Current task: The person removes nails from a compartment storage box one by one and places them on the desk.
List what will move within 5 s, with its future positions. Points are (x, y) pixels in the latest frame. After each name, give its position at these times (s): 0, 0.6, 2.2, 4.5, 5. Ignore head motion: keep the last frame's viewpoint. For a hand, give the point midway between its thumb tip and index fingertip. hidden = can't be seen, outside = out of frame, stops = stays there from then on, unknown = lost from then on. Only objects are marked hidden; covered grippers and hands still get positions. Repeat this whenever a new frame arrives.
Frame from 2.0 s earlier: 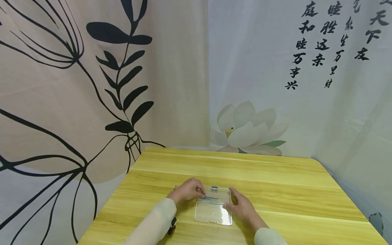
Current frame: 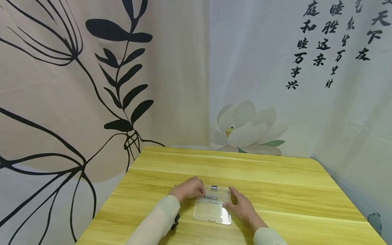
thin silver nail: (209, 197) (207, 194) (189, 181) (182, 187) (182, 187)
left hand: (201, 197) (201, 193) (181, 180) (175, 187) (177, 183)

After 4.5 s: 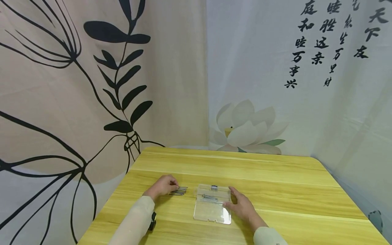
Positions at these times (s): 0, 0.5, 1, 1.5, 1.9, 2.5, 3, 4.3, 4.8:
left hand: (175, 187) (177, 183) (188, 181) (198, 185) (203, 189) (205, 193) (205, 196) (205, 197) (204, 191)

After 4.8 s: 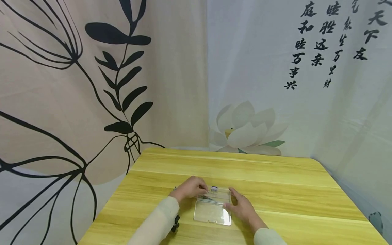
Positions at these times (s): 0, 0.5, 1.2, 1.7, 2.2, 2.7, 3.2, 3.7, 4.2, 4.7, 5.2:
thin silver nail: (212, 194) (209, 187) (194, 181) (189, 182) (184, 184) (183, 186) (182, 187) (182, 187) hidden hidden hidden
left hand: (204, 192) (199, 185) (187, 181) (181, 182) (177, 184) (176, 185) (176, 184) (178, 183) (185, 180) (193, 182) (201, 188)

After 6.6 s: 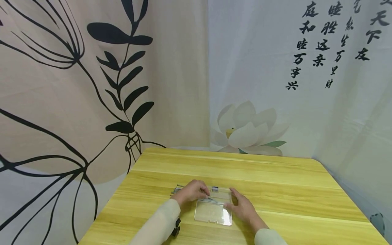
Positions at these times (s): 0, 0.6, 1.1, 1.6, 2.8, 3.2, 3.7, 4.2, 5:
thin silver nail: hidden (214, 200) (214, 199) (213, 198) (209, 187) (204, 186) (197, 184) (191, 184) (185, 186)
left hand: (205, 196) (205, 198) (205, 198) (205, 198) (201, 188) (196, 186) (191, 183) (184, 184) (179, 185)

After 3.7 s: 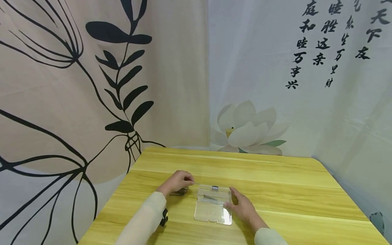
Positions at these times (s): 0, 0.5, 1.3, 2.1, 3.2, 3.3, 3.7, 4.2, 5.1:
thin silver nail: (197, 184) (191, 184) (185, 185) (184, 187) hidden hidden hidden hidden hidden
left hand: (190, 183) (184, 183) (179, 185) (179, 186) (189, 182) (191, 182) (197, 183) (202, 187) (206, 193)

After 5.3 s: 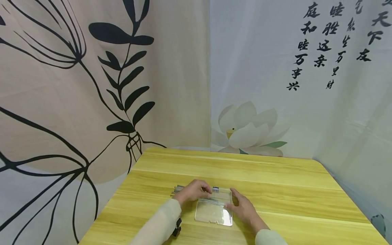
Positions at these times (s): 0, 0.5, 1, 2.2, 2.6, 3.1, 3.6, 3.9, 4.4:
thin silver nail: hidden hidden (215, 200) (215, 201) (215, 199) (213, 193) (209, 186) (205, 184) (198, 180)
left hand: (207, 195) (207, 197) (207, 198) (207, 199) (207, 199) (206, 192) (201, 187) (198, 183) (190, 180)

